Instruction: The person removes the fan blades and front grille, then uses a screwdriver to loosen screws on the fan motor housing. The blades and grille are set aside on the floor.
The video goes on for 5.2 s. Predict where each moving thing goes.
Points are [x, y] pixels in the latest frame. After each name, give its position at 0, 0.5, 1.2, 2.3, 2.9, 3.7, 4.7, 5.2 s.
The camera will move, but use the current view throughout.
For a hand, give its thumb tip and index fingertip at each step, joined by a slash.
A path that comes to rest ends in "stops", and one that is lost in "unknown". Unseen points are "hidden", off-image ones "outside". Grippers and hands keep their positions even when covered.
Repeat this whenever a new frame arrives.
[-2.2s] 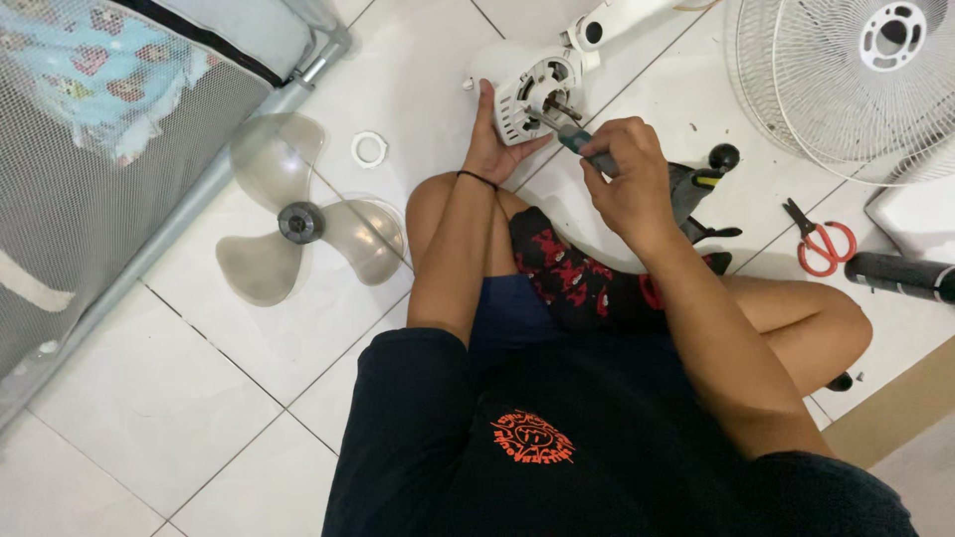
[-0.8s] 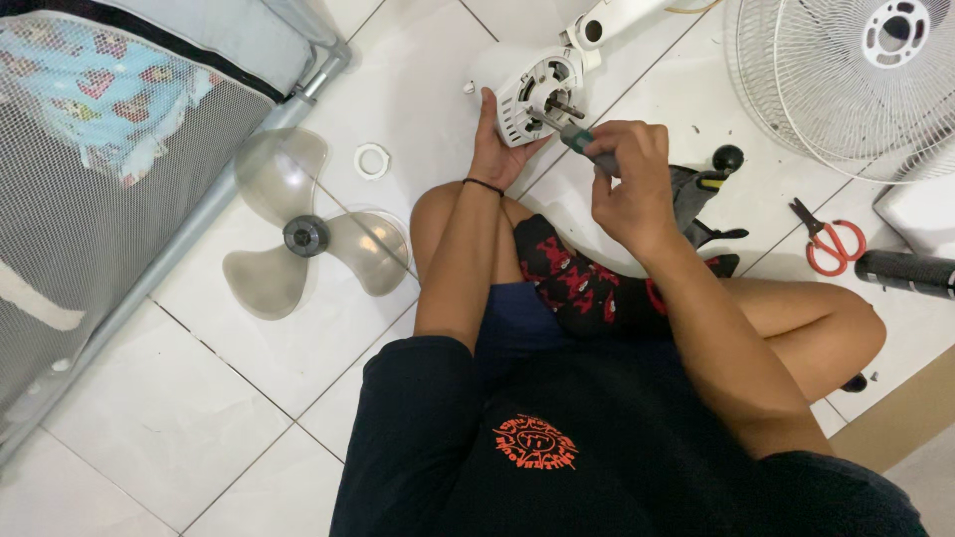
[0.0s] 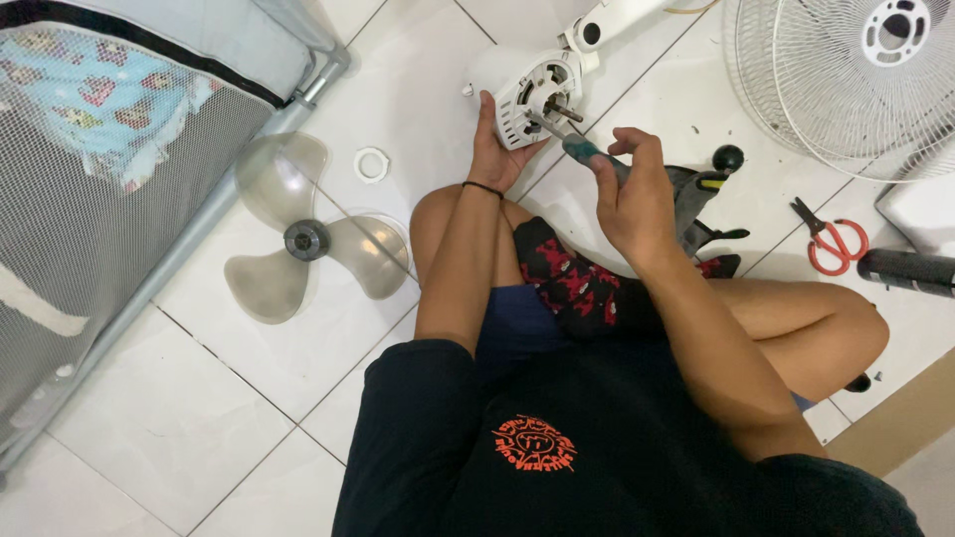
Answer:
teal-handled screwdriver: [579, 146] [577, 149] [579, 148] [579, 150] [580, 151] [584, 148] [583, 145] [558, 149]
right hand: [591, 166]/[619, 133] [588, 166]/[628, 130] [585, 167]/[607, 145] [590, 174]/[617, 135] [586, 179]/[617, 138] [596, 177]/[629, 115] [605, 143]/[635, 114] [562, 166]/[585, 142]

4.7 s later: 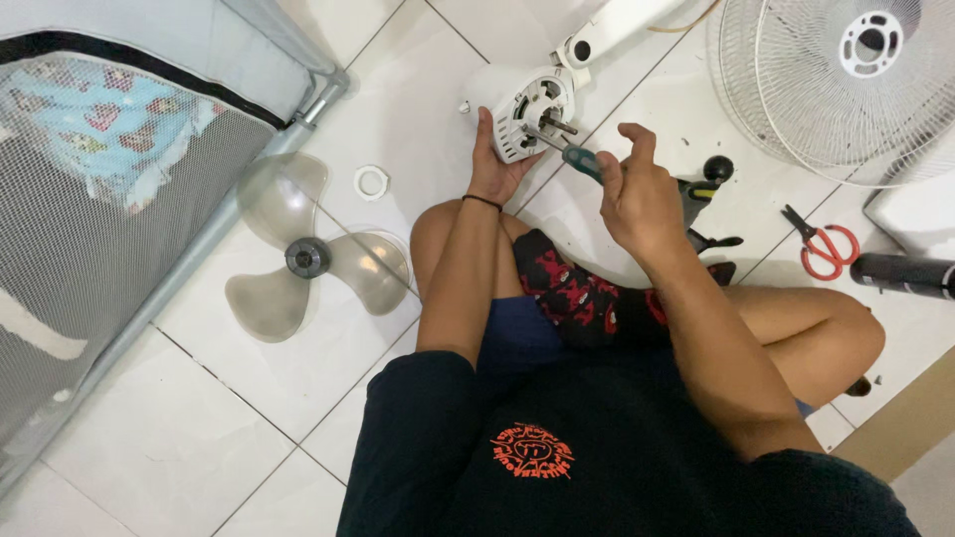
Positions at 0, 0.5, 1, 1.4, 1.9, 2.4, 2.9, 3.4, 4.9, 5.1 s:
teal-handled screwdriver: [577, 157] [552, 163] [554, 162] [548, 154] [549, 157] [543, 162] [543, 164] [578, 151] [585, 156] [584, 156]
white fan motor housing: [525, 110] [511, 114] [506, 118] [505, 112] [506, 112] [502, 116] [502, 118] [524, 110] stops
left hand: [479, 108]/[526, 104] [467, 113]/[512, 105] [459, 112]/[508, 106] [461, 103]/[509, 98] [460, 107]/[506, 101] [457, 109]/[506, 101] [457, 113]/[502, 105] [481, 110]/[527, 104] stops
right hand: [599, 154]/[628, 125] [557, 177]/[579, 153] [563, 171]/[597, 135] [572, 154]/[608, 120] [577, 153]/[594, 140] [560, 165]/[590, 130] [558, 178]/[590, 133] [598, 173]/[624, 136] [605, 180]/[634, 140] [605, 165]/[638, 129]

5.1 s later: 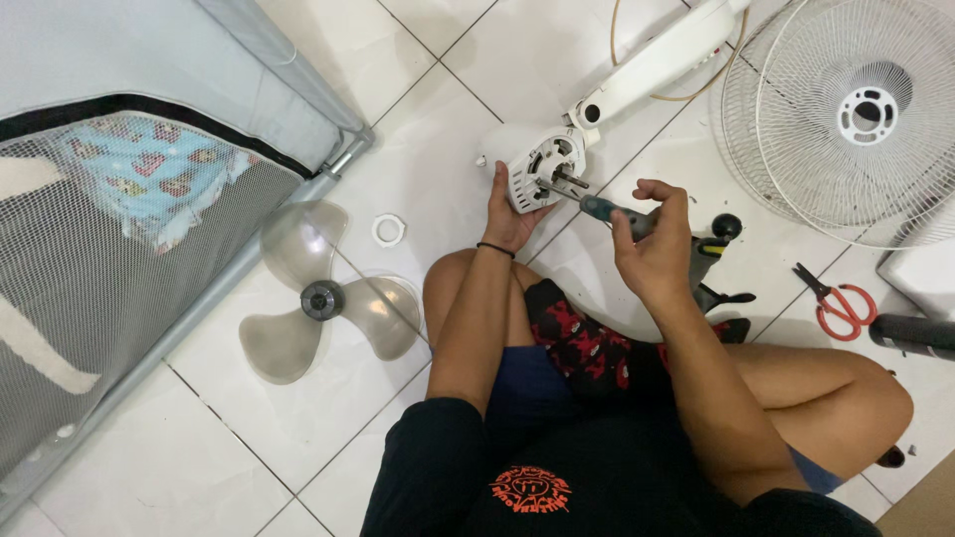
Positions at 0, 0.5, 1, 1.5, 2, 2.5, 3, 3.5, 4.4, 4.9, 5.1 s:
teal-handled screwdriver: [595, 207] [594, 210] [593, 211] [609, 216] [603, 248] [573, 249] [591, 266] stops
right hand: [615, 216]/[645, 185] [623, 207]/[650, 190] [610, 211]/[639, 183] [641, 217]/[653, 208] [622, 258]/[628, 249] [576, 231]/[587, 220] [548, 191]/[544, 188] [546, 196]/[546, 189] [615, 243]/[622, 240] [622, 259]/[626, 255] [610, 282]/[623, 269]

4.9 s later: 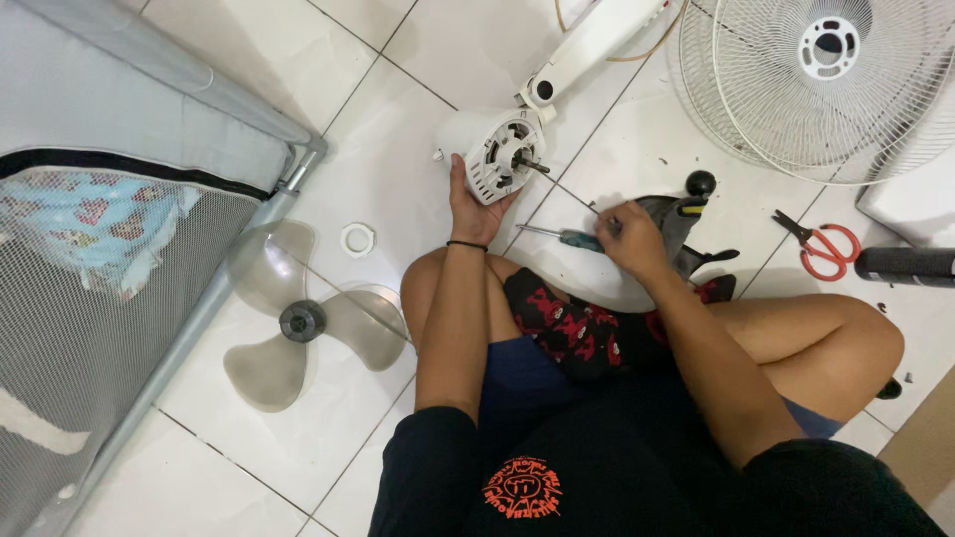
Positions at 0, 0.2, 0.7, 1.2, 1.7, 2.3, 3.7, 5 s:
teal-handled screwdriver: [576, 239] [576, 241] [590, 226] [574, 207] [573, 198] [568, 195] stops
right hand: [598, 227]/[602, 221] [589, 251]/[601, 236] [596, 244]/[607, 225] [585, 225]/[587, 204] [598, 196]/[587, 208] [582, 198]/[580, 216] [577, 196]/[599, 180] [578, 196]/[595, 187]

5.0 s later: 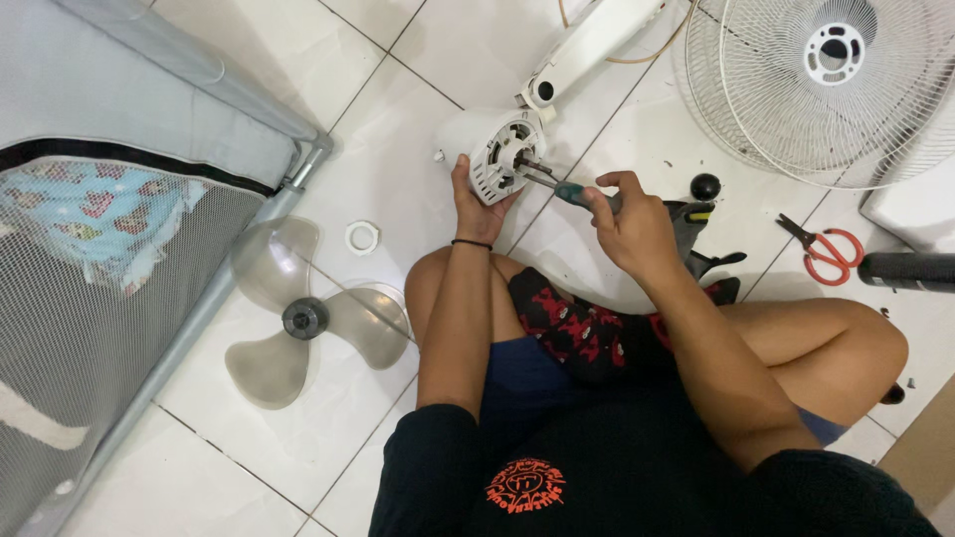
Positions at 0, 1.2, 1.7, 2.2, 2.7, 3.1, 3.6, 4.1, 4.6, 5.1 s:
right hand: [587, 194]/[604, 184] [582, 217]/[590, 193] [588, 201]/[611, 175] [602, 191]/[622, 165] [606, 188]/[634, 167] [594, 197]/[621, 161] [593, 203]/[624, 161] [601, 195]/[632, 162] [613, 186]/[633, 169] [609, 181]/[631, 160]

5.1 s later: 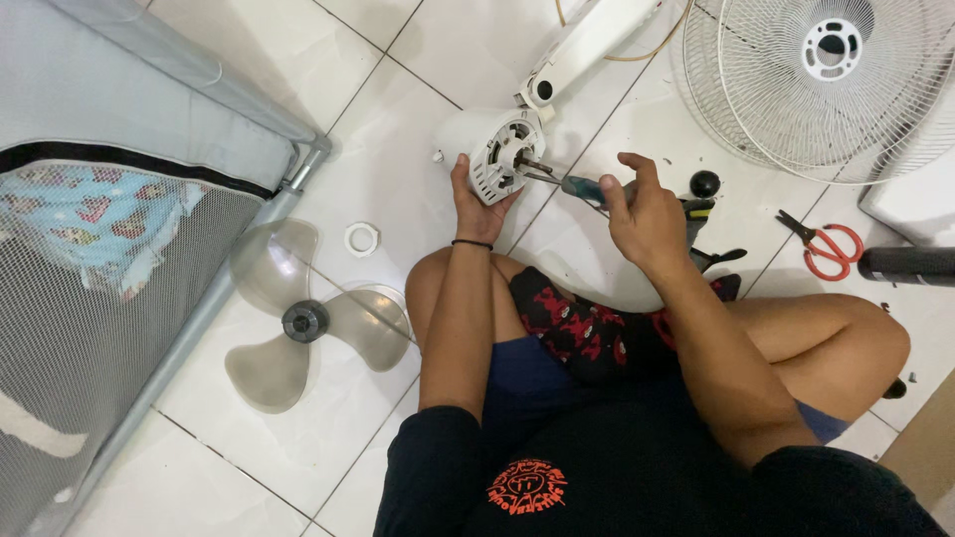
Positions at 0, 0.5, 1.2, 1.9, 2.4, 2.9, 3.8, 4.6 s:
right hand: [605, 181]/[626, 160] [595, 203]/[615, 166] [600, 211]/[604, 175] [593, 199]/[619, 173] [594, 209]/[610, 175] [607, 181]/[624, 164] [606, 190]/[606, 194] [593, 213]/[604, 192]

